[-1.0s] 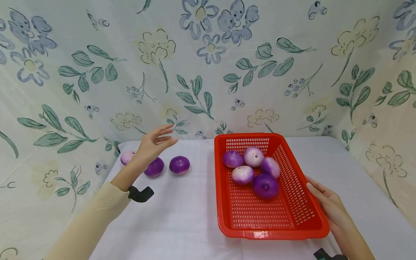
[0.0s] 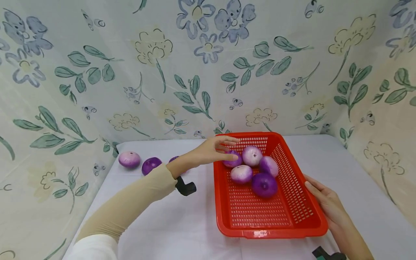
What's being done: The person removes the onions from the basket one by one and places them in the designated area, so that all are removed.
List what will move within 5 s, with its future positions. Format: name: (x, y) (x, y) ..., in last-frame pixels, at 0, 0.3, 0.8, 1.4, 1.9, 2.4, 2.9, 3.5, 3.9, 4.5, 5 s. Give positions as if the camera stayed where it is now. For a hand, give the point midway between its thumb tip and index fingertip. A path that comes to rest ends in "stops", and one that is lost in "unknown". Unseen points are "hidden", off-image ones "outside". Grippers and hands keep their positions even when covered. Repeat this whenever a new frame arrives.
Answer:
dark purple onion: (265, 185) (265, 185) (265, 185) (265, 185) (266, 189) (266, 190) (265, 192) (266, 191) (271, 189) (267, 179) (250, 172)
left hand: (242, 150) (259, 161) (276, 174) (279, 181) (278, 186) (276, 188) (275, 193) (277, 194) (282, 191) (276, 178) (259, 169)

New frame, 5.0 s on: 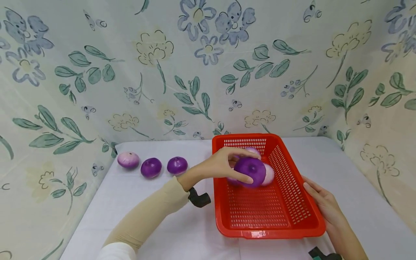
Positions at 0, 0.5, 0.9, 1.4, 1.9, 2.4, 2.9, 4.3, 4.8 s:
dark purple onion: (250, 173) (222, 172) (208, 175) (185, 181) (175, 185) (173, 187) stops
left hand: (258, 170) (230, 169) (214, 172) (191, 177) (180, 181) (178, 183) (177, 185) (172, 179) (181, 169)

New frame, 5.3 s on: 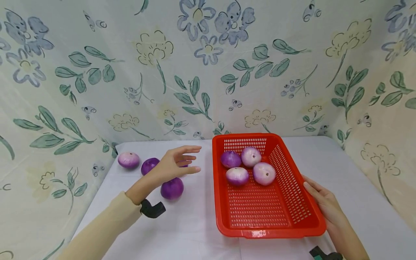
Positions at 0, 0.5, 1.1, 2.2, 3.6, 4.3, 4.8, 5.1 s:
pale pink onion: (264, 173) (264, 173) (264, 173) (264, 173) (264, 174) (268, 173) (272, 168) (271, 166)
left hand: (204, 158) (235, 155) (260, 153) (270, 158) (272, 169) (275, 169) (278, 163) (277, 160)

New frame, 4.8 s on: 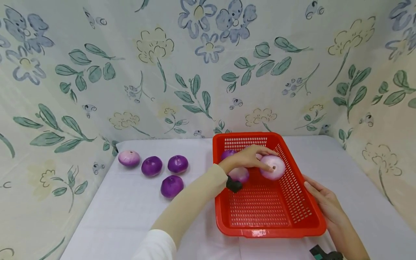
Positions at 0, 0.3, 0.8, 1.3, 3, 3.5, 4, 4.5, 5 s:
pale pink onion: (272, 168) (271, 166) (267, 168) (255, 175) (179, 174) (157, 176) (149, 182) (146, 185) (145, 186)
left hand: (279, 163) (278, 160) (273, 163) (259, 169) (182, 170) (159, 172) (150, 177) (148, 180) (147, 181)

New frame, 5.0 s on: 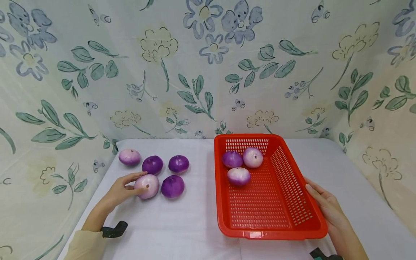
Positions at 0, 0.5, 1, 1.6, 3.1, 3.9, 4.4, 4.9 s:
left hand: (148, 181) (148, 181) (146, 179) (151, 162) (234, 144) (258, 156) (257, 168) (256, 171)

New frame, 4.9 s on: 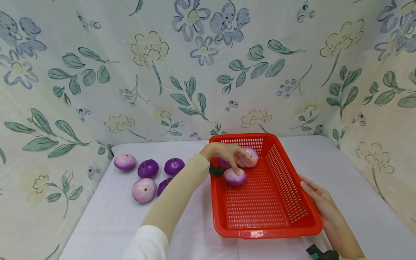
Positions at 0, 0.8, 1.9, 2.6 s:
white-topped purple onion: (235, 176) (238, 178) (242, 180) (244, 172)
left hand: (251, 170) (249, 178) (254, 182) (257, 174)

